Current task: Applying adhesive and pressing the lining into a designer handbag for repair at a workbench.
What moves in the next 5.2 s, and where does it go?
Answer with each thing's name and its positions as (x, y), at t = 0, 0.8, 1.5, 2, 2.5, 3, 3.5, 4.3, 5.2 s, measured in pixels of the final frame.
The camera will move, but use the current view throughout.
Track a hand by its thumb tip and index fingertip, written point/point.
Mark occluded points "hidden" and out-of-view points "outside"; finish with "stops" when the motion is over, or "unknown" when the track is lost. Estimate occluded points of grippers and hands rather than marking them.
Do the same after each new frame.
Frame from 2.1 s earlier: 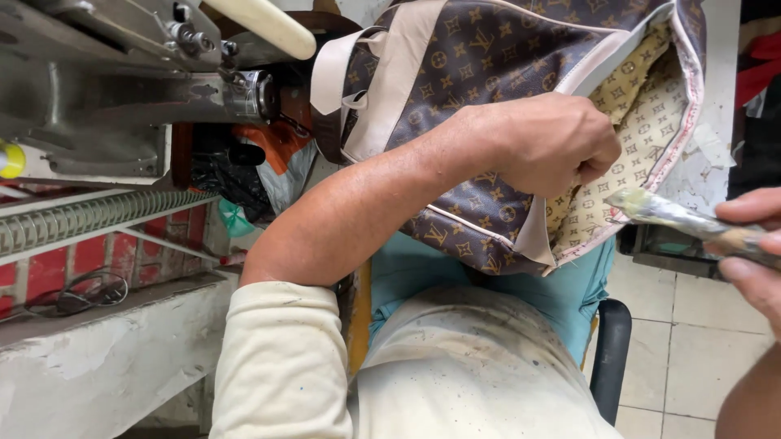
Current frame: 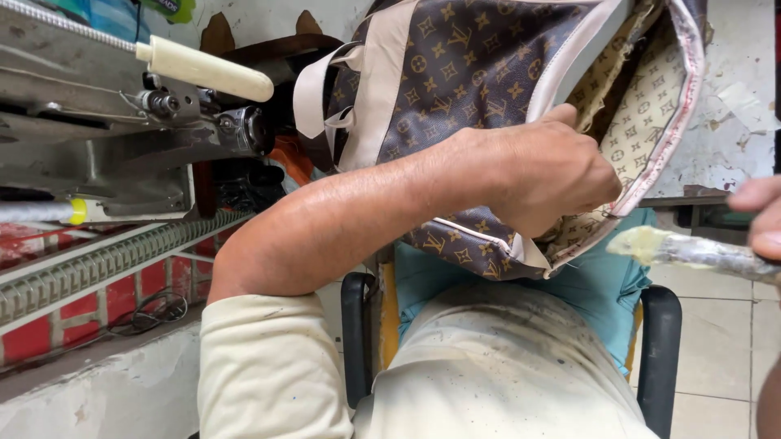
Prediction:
brown monogram handbag: (512, 104) (513, 114) (526, 115) (528, 115) (528, 112) (528, 106) (524, 96) (533, 95) (518, 93)
wooden-handled glue brush: hidden (700, 212) (687, 231) (689, 220) (695, 188) (695, 195) (734, 231) (738, 237) (722, 255)
left hand: (532, 190)/(555, 206) (523, 181)/(568, 184) (530, 181)/(576, 167) (530, 178)/(577, 162) (532, 174)/(577, 156) (543, 164)/(592, 148) (581, 147)/(610, 153) (605, 139)/(623, 167) (592, 149)/(621, 138)

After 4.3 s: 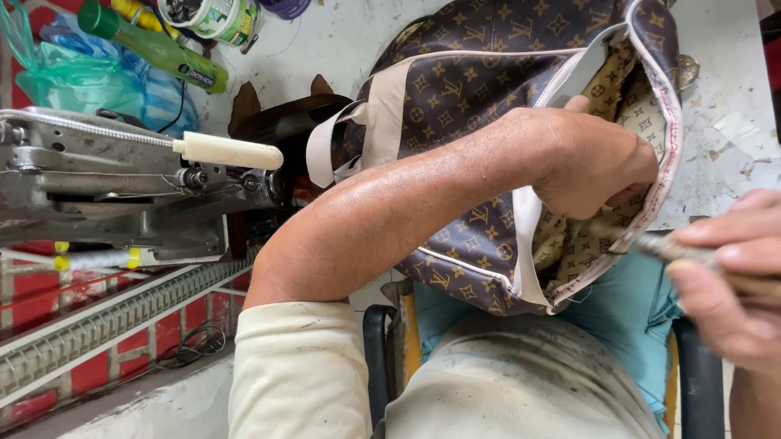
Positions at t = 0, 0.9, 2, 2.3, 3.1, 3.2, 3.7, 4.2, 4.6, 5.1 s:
brown monogram handbag: (512, 140) (500, 138) (496, 138) (497, 138) (503, 136) (503, 133) (498, 137) (499, 135) (495, 131) (500, 142)
wooden-handled glue brush: (720, 268) (701, 287) (707, 277) (696, 298) (702, 279) (711, 243) (707, 248) (703, 268) (708, 262) outside
left hand: (582, 177)/(606, 201) (571, 187)/(604, 173) (588, 142)/(582, 169) (586, 163)/(607, 165) (582, 158)/(603, 155) (591, 139)/(601, 159) (591, 130)/(605, 150) (614, 162)/(610, 165) (722, 173)/(607, 170) (632, 130)/(643, 127)
right hand: (665, 263)/(710, 252) (659, 289)/(716, 287) (656, 273)/(711, 276) (631, 279)/(689, 279) (620, 259)/(671, 244) (646, 234)/(698, 221) (646, 229)/(687, 219) (612, 242)/(662, 232) (638, 232)/(693, 234) (759, 266)/outside

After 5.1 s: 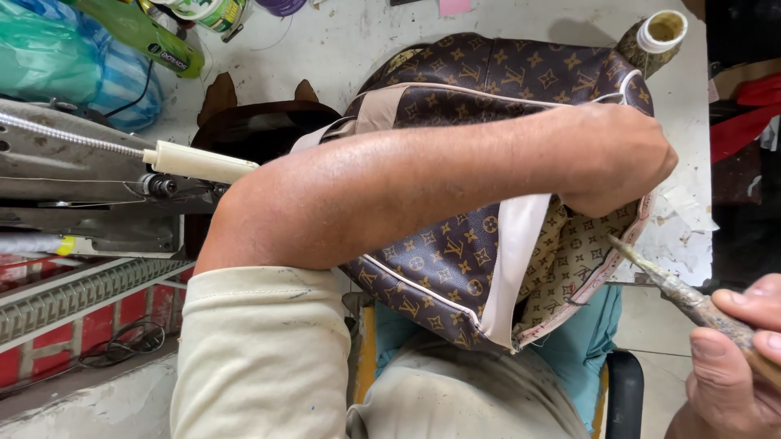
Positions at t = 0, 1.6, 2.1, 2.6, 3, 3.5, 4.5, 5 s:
brown monogram handbag: (491, 180) (500, 194) (496, 193) (482, 219) (480, 193) (429, 199) (409, 205) (423, 192)
wooden-handled glue brush: (732, 332) hidden hidden outside (690, 279) (507, 260) stops
round metal jar lid: (662, 136) (662, 136) (662, 136) (662, 136) (662, 136) (662, 136) outside (690, 22)
left hand: (612, 190)/(621, 188) (557, 210)/(574, 140) (514, 192)/(505, 149) (521, 272)/(486, 196) (501, 337)/(502, 288) (390, 325)/(400, 287) (382, 358)/(365, 288) (404, 320)/(417, 316)

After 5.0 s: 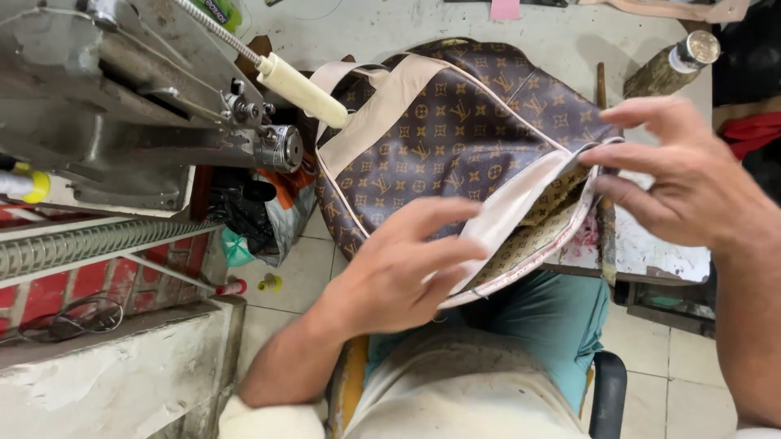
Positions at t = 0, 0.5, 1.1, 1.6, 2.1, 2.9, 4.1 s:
brown monogram handbag: (461, 165) (464, 169) (468, 173) (471, 175) (474, 175) (475, 179) (483, 180)
left hand: (463, 263)/(479, 258) (539, 211)/(531, 198) (527, 221)/(518, 214) (562, 205)/(573, 158) (570, 187)/(568, 192) (569, 186)/(565, 197) (571, 170)/(553, 178)
right hand: (599, 189)/(583, 160) (591, 193)/(578, 174) (582, 210)/(590, 172) (603, 188)/(596, 191) (602, 195)/(605, 201) (603, 174)/(611, 175) (611, 177)/(640, 151)

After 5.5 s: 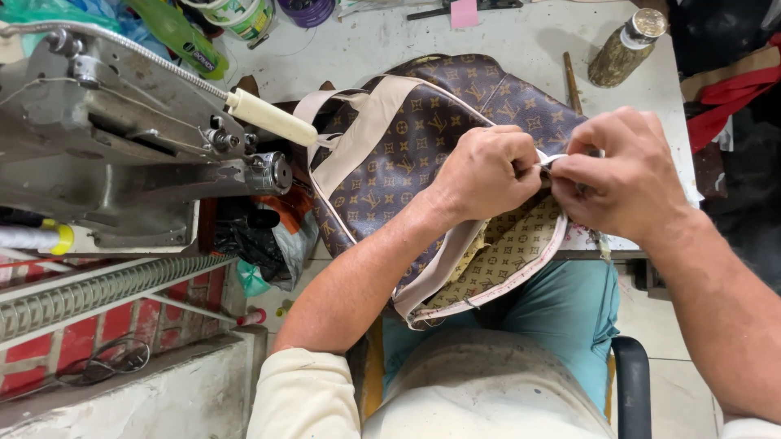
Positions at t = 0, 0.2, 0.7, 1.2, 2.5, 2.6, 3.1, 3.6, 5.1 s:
left hand: (531, 163)/(516, 175) (532, 166)/(517, 178) (527, 165)/(512, 175) (525, 165)/(514, 174) (531, 166)/(516, 177) (534, 166)/(516, 176) (530, 166)/(515, 178) (530, 153)/(544, 134) (498, 246)/(485, 247)
right hand: (555, 168)/(559, 168) (546, 179)/(555, 184) (564, 171)/(571, 163) (569, 184)/(567, 162) (563, 160)/(568, 165) (563, 157)/(572, 163) (560, 152)/(573, 161) (563, 142)/(586, 148) (550, 149)/(566, 143)

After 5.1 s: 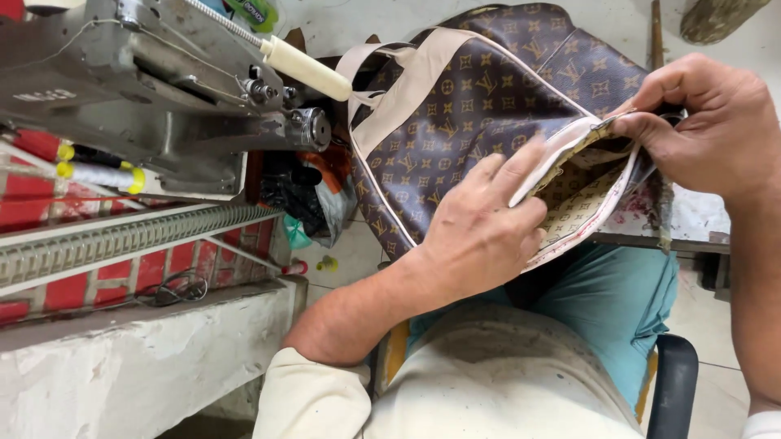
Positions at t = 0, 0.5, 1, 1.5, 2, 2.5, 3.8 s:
brown monogram handbag: (494, 134) (504, 138) (508, 139) (511, 140) (507, 146) (489, 150) (482, 147)
left hand: (536, 220)/(521, 220) (545, 186)/(533, 183) (563, 192)/(547, 171) (566, 180)/(560, 190) (566, 165)/(551, 169) (561, 158)/(543, 168) (553, 166)/(533, 172)
right hand: (615, 116)/(637, 108) (617, 118)/(629, 113) (615, 123)/(627, 117) (609, 127)/(620, 123) (632, 122)/(621, 124) (595, 154)/(569, 152) (590, 165)/(599, 161)

